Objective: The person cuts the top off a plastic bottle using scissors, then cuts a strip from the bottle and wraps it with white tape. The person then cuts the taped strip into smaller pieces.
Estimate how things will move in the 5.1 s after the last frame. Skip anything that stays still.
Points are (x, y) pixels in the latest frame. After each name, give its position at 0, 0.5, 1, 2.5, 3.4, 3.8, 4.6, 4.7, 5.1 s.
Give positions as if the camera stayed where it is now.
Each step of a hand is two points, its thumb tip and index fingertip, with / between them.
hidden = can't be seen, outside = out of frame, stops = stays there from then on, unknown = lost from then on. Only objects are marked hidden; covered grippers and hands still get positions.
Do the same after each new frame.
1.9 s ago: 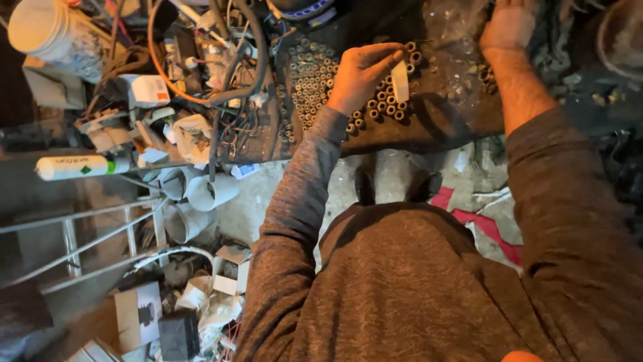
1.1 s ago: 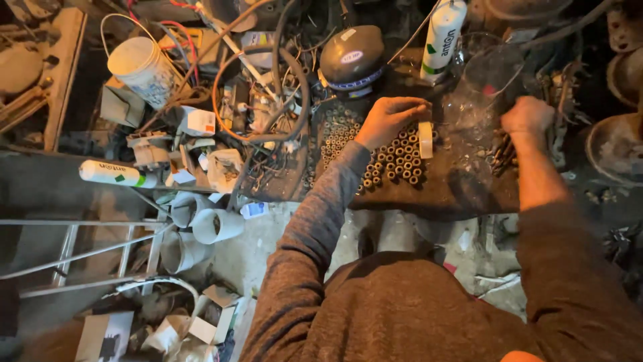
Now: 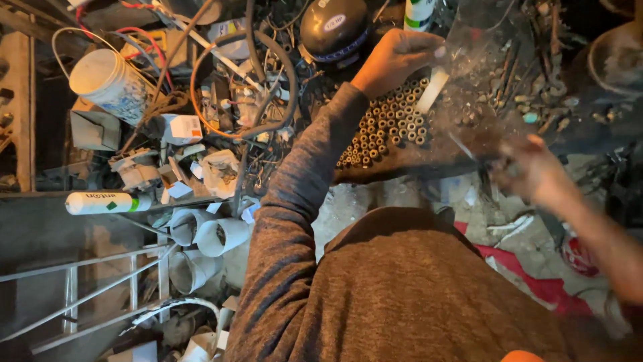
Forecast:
roll of whitish tape: (433, 90) (432, 105) (428, 102) (412, 71) (429, 69) (433, 79) (452, 86) (451, 78) (453, 66)
black-handled scissors: (478, 163) (442, 155) (443, 140) hidden (470, 198) (469, 115) (461, 95) (461, 95) (471, 96)
left hand: (439, 53)/(447, 47) (423, 79)/(423, 79) (420, 79)/(424, 81) (425, 52)/(430, 51) (435, 54)/(438, 53) (442, 55)/(444, 54) (453, 74)/(462, 72) stops
right hand: (487, 179)/(491, 153) (440, 163)/(441, 150) (415, 150)/(447, 134) (482, 240)/(476, 224) (485, 214)/(475, 199) (475, 133)/(469, 122) (471, 97)/(467, 71) (468, 100)/(461, 82) (479, 104)/(457, 80)

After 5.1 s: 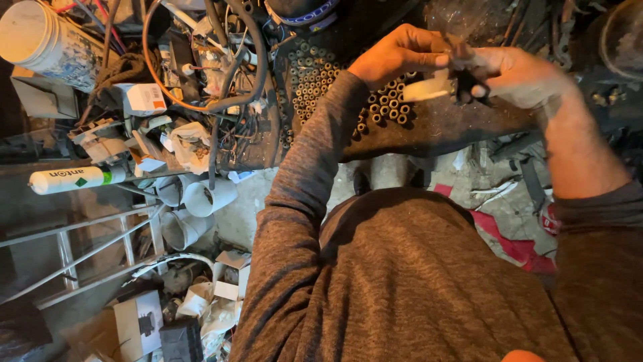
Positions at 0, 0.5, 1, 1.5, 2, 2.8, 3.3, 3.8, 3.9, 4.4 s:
roll of whitish tape: (429, 89) (428, 87) (437, 80) (430, 80) (428, 83) (428, 81) (449, 104) stops
black-handled scissors: (463, 83) (474, 106) (467, 98) (466, 91) (466, 85) (469, 78) (495, 73) (491, 54) (497, 60) (492, 47)
left hand: (446, 64)/(455, 63) (443, 70)/(449, 66) (448, 53)/(443, 54) (448, 56)/(447, 53) (445, 58)/(438, 58) (448, 60)/(447, 57) (439, 44)/(438, 40) (395, 76)/(402, 72) (392, 79)/(400, 73) (346, 104)/(357, 97)
right hand: (471, 94)/(450, 61) (490, 130)/(488, 88) (490, 109)/(496, 69) (490, 87)/(485, 55) (492, 98)/(488, 54) (487, 93)/(486, 54) (502, 88)/(500, 66) (497, 79)/(509, 72) (499, 76)/(512, 69) (452, 88)/(456, 84)

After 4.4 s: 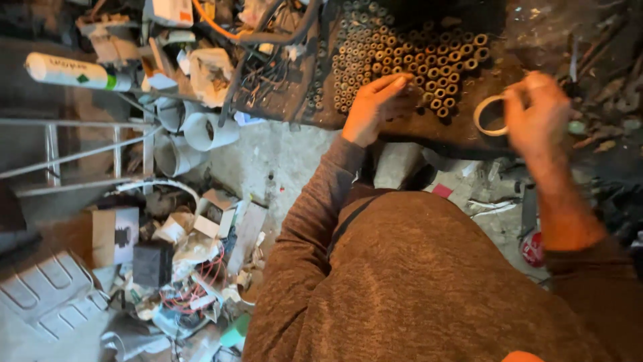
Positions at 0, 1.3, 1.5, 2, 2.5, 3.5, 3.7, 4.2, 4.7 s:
small brass nut: hidden hidden hidden (303, 105) (300, 110) (340, 92) (368, 85) (475, 63) (529, 41)
left hand: (399, 82)/(411, 78) (291, 97)/(305, 95) (293, 99)/(307, 97) (297, 96)/(313, 94) (309, 98)/(323, 96) (338, 91)/(351, 89) (360, 91)/(373, 91) (449, 68)/(470, 59) (521, 46)/(532, 32)
right hand: (512, 99)/(517, 96) (340, 102)/(346, 95) (335, 102)/(342, 92) (302, 106)/(312, 91) (300, 110)/(310, 103) (334, 102)/(338, 97) (364, 92)/(366, 88) (477, 69)/(487, 61) (533, 49)/(546, 49)

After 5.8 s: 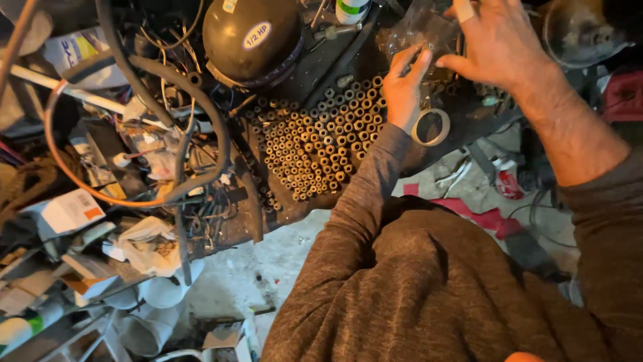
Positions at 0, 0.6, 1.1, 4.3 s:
clear plastic bottle: (424, 30) (415, 25) (419, 23) (443, 3)
left hand: (427, 56)/(425, 46) (429, 50)/(421, 39) (418, 42)/(418, 34) unknown
right hand: (444, 63)/(462, 13) (442, 46)/(450, 30) (436, 45)/(436, 18) (479, 12)/outside

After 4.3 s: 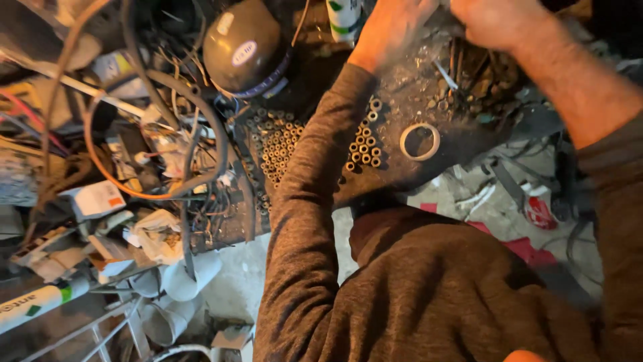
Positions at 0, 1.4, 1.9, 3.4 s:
clear plastic bottle: (434, 20) (440, 25) (439, 39) hidden
right hand: (467, 27)/(460, 15) (471, 31)/(461, 7) (457, 40)/(470, 3) (304, 210)/(305, 204)

